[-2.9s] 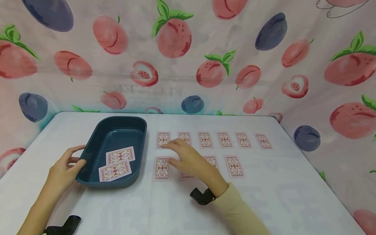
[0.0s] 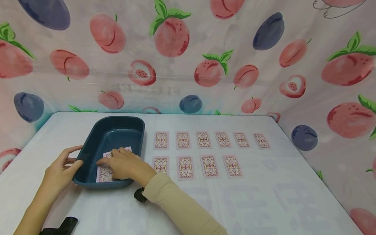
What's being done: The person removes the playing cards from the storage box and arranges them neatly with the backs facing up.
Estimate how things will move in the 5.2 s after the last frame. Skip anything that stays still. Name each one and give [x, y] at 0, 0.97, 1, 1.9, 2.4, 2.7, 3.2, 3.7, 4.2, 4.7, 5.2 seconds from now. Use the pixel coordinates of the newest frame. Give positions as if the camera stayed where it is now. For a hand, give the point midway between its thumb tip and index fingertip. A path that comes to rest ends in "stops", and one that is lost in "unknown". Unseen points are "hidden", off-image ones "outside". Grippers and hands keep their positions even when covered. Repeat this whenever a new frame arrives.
red-backed playing card: [109, 173] [109, 173] [109, 173] [113, 160] [130, 151] [148, 146] [182, 143] [216, 142] [244, 151] [252, 162] [253, 164]
right hand: [106, 171] [105, 165] [105, 165] [115, 151] [135, 141] [153, 138] [188, 135] [223, 134] [249, 141] [257, 151] [256, 157]

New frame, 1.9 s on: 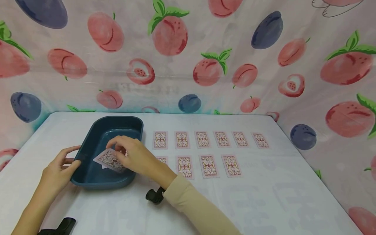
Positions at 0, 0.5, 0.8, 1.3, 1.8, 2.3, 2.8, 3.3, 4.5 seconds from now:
red-backed playing card: [111, 160] [128, 151] [146, 146] [181, 143] [215, 142] [243, 150] [251, 161] stops
right hand: [113, 150] [133, 141] [152, 138] [187, 134] [222, 133] [248, 140] [256, 151] [255, 157] [181, 146]

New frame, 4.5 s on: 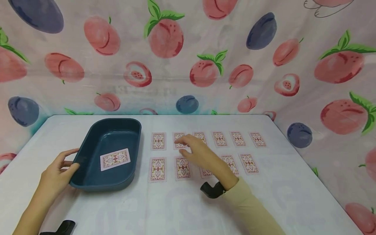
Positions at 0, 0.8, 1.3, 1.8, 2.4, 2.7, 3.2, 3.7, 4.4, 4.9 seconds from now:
red-backed playing card: [115, 159] [115, 159] [110, 161] [109, 161] [109, 165] [109, 169] [109, 170] [107, 167] [113, 159] [123, 150]
right hand: [179, 147] [114, 167] [106, 170] [107, 166] [110, 167] [112, 168] [112, 169] [108, 160] [113, 151] [125, 142]

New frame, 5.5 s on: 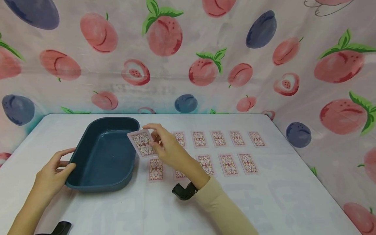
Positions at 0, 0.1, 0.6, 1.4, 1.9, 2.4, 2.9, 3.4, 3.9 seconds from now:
red-backed playing card: [143, 143] [148, 142] [177, 139] [216, 138] [242, 140] [260, 141] [268, 152] [270, 160] hidden
right hand: [147, 136] [153, 135] [182, 132] [222, 131] [248, 132] [267, 134] [274, 144] [273, 153] unknown

